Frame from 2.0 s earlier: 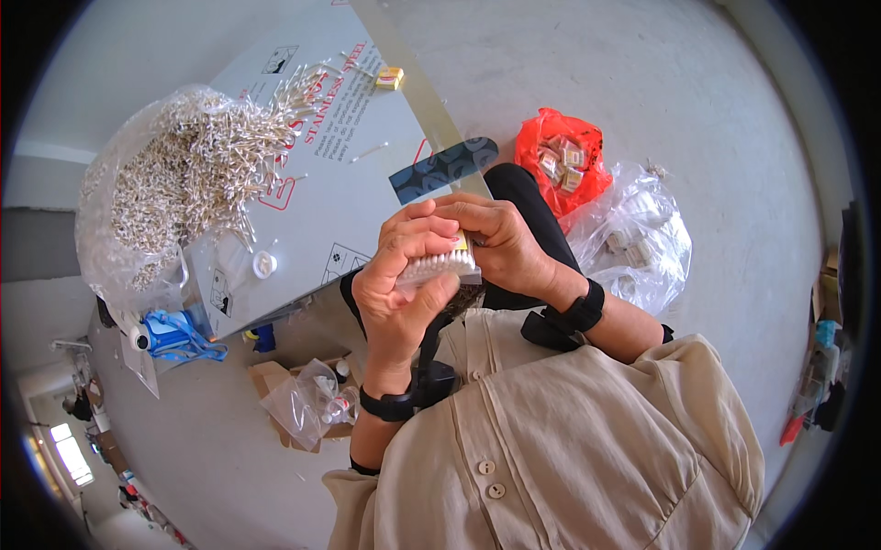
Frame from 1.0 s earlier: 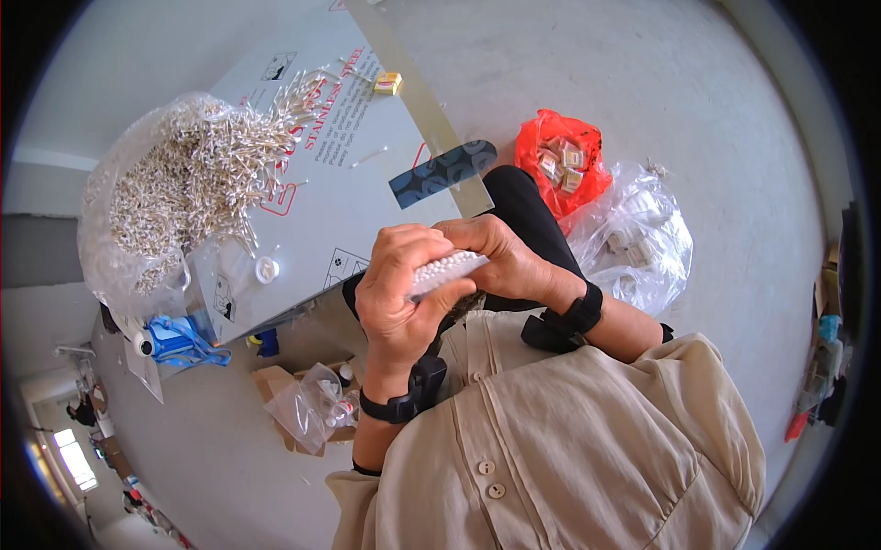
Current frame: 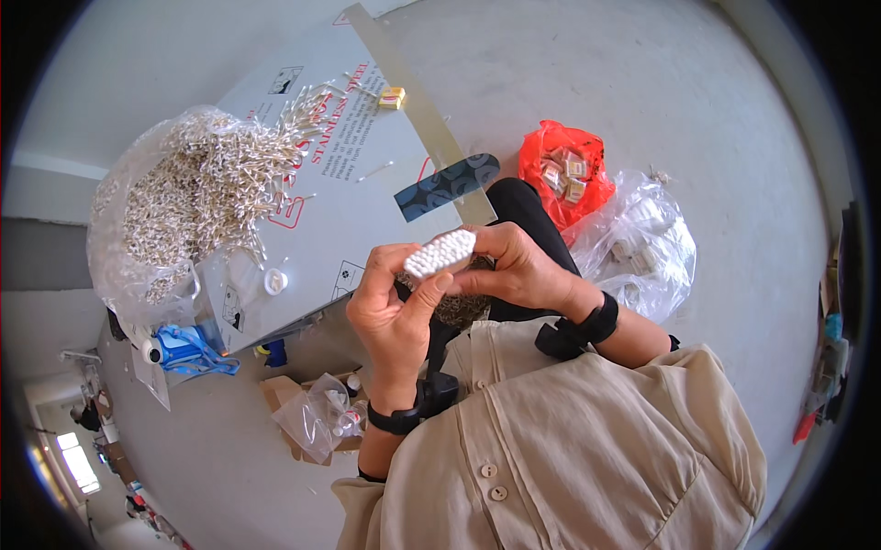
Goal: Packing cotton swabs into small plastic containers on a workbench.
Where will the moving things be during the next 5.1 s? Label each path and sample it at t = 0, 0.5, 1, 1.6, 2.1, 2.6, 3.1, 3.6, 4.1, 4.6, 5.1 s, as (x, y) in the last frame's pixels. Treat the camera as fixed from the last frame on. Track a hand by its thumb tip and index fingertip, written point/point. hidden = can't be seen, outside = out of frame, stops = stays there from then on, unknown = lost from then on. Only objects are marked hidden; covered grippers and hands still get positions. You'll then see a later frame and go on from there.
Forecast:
clear packet of cotton swabs with yellow label: (440, 256) (440, 283) (439, 290) (438, 276) (437, 282) (431, 268) (432, 270) (433, 272) (436, 272) stops
left hand: (445, 273)/(419, 248) (477, 285)/(445, 259) (486, 291)/(453, 262) (459, 293)/(431, 262) (476, 285)/(443, 262) (437, 289)/(443, 246) (435, 286)/(446, 250) (468, 275)/(445, 249) (465, 280)/(438, 251) (463, 280)/(433, 249) (455, 281)/(429, 254)
right hand: (450, 289)/(435, 260) (446, 289)/(433, 267) (443, 290)/(431, 270) (442, 285)/(428, 265) (444, 284)/(430, 264) (445, 272)/(435, 249) (449, 263)/(436, 243) (445, 277)/(439, 259) stops

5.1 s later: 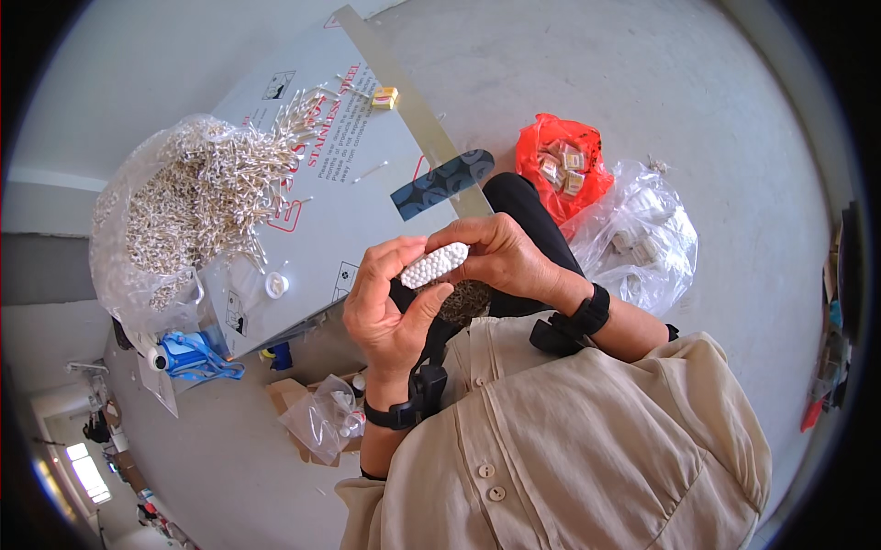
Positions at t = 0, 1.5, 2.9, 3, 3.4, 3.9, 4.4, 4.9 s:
left hand: (450, 278)/(422, 252) (461, 283)/(431, 258) (408, 274)/(415, 245) (408, 270)/(415, 238) (406, 274)/(418, 244) (413, 283)/(420, 249) (426, 277)/(415, 236) (444, 263)/(434, 240)
right hand: (442, 270)/(426, 253) (450, 276)/(443, 256) (442, 270)/(445, 244) (441, 268)/(447, 241) (451, 264)/(448, 238) (444, 264)/(441, 236) (448, 255)/(447, 228) (458, 240)/(443, 239)

